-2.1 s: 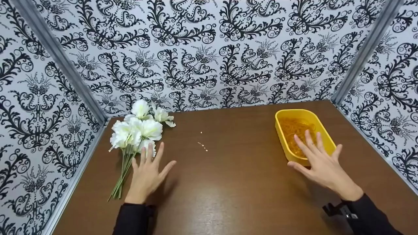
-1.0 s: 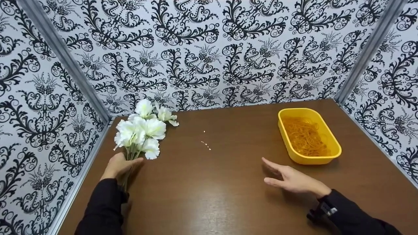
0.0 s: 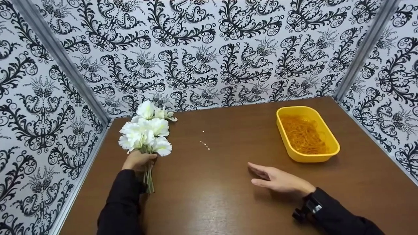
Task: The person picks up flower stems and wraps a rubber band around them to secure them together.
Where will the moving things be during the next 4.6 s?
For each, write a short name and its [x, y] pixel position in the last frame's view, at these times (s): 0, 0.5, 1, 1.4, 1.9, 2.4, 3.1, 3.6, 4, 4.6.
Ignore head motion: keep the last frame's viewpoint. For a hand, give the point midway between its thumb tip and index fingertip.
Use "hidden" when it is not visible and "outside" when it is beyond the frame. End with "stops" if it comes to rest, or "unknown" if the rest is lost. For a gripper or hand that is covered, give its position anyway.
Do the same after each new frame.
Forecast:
bunch of white flowers with green stems: [145, 140] [156, 142] [173, 140] [187, 138] [190, 139] [190, 141] [182, 148] [178, 149] stops
left hand: [156, 160] [176, 155] [195, 150] [210, 147] [217, 145] [215, 145] [199, 149] [195, 151] stops

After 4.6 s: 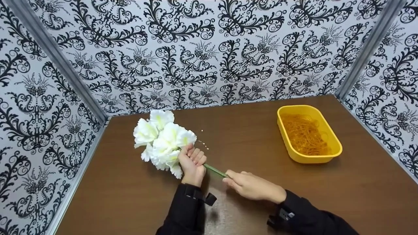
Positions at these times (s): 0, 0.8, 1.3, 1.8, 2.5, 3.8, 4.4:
orange rubber band: hidden hidden hidden hidden hidden [269, 158] [257, 173]
right hand: [228, 184] [282, 139] [305, 139] [306, 144] [310, 137] [276, 154] [260, 170]

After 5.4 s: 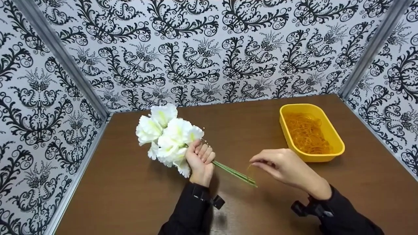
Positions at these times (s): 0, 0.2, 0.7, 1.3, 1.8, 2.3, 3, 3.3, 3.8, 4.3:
bunch of white flowers with green stems: [181, 145] [182, 144] [184, 144] [181, 144] [188, 144] [170, 146] [164, 142] [168, 140] [181, 140] [177, 141]
orange rubber band: [248, 172] [244, 169] [231, 166] [230, 166] [239, 166] [228, 167] [225, 172] [232, 164] [239, 162] [235, 167]
left hand: [199, 148] [200, 148] [204, 149] [201, 148] [208, 150] [189, 147] [186, 146] [191, 146] [202, 148] [199, 148]
right hand: [254, 167] [247, 165] [234, 160] [233, 161] [233, 157] [227, 175] [228, 186] [240, 162] [241, 150] [231, 162]

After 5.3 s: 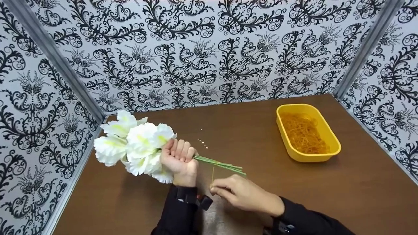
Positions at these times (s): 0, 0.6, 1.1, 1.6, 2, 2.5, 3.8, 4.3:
bunch of white flowers with green stems: [152, 149] [153, 147] [173, 139] [177, 139] [168, 146] [152, 150] [169, 145] [165, 149]
orange rubber band: [213, 172] [220, 168] [234, 169] [235, 169] [231, 169] [217, 168] [238, 169] [235, 173]
left hand: [174, 149] [177, 149] [196, 150] [200, 151] [192, 151] [179, 150] [196, 153] [192, 154]
right hand: [214, 195] [228, 182] [238, 160] [235, 157] [225, 165] [214, 191] [242, 157] [230, 164]

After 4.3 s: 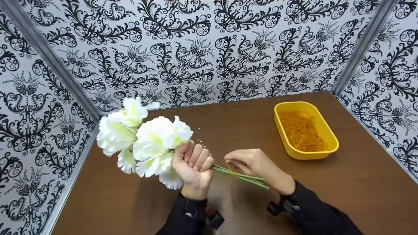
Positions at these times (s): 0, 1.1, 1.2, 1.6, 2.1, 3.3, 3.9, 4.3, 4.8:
bunch of white flowers with green stems: [162, 149] [140, 151] [140, 151] [146, 146] [143, 146] [148, 146] [162, 145] [169, 144] [165, 145]
orange rubber band: [233, 172] [216, 164] [216, 164] [220, 164] [228, 164] [224, 169] [230, 175] [234, 179] [230, 174]
left hand: [189, 154] [171, 152] [171, 152] [177, 151] [173, 149] [174, 149] [186, 150] [193, 151] [188, 150]
right hand: [228, 163] [217, 184] [219, 182] [231, 172] [245, 164] [243, 173] [233, 176] [232, 177] [236, 170]

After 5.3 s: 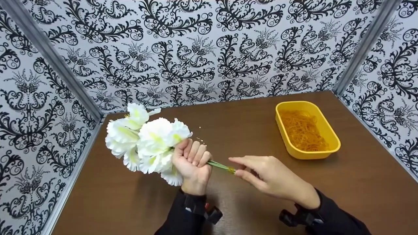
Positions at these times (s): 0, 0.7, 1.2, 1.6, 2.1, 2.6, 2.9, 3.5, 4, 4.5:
bunch of white flowers with green stems: [164, 147] [162, 147] [162, 146] [163, 145] [167, 138] [187, 114] [200, 107] [225, 119] [227, 132] [228, 136]
orange rubber band: [231, 170] [229, 168] [227, 167] [227, 167] [228, 163] [234, 153] [237, 154] [236, 164] [235, 170] [235, 176]
left hand: [188, 150] [186, 149] [186, 147] [187, 147] [190, 141] [209, 132] [221, 135] [232, 145] [232, 156] [233, 164]
right hand: [234, 170] [231, 174] [229, 174] [229, 174] [230, 171] [235, 162] [237, 163] [238, 173] [236, 179] [236, 185]

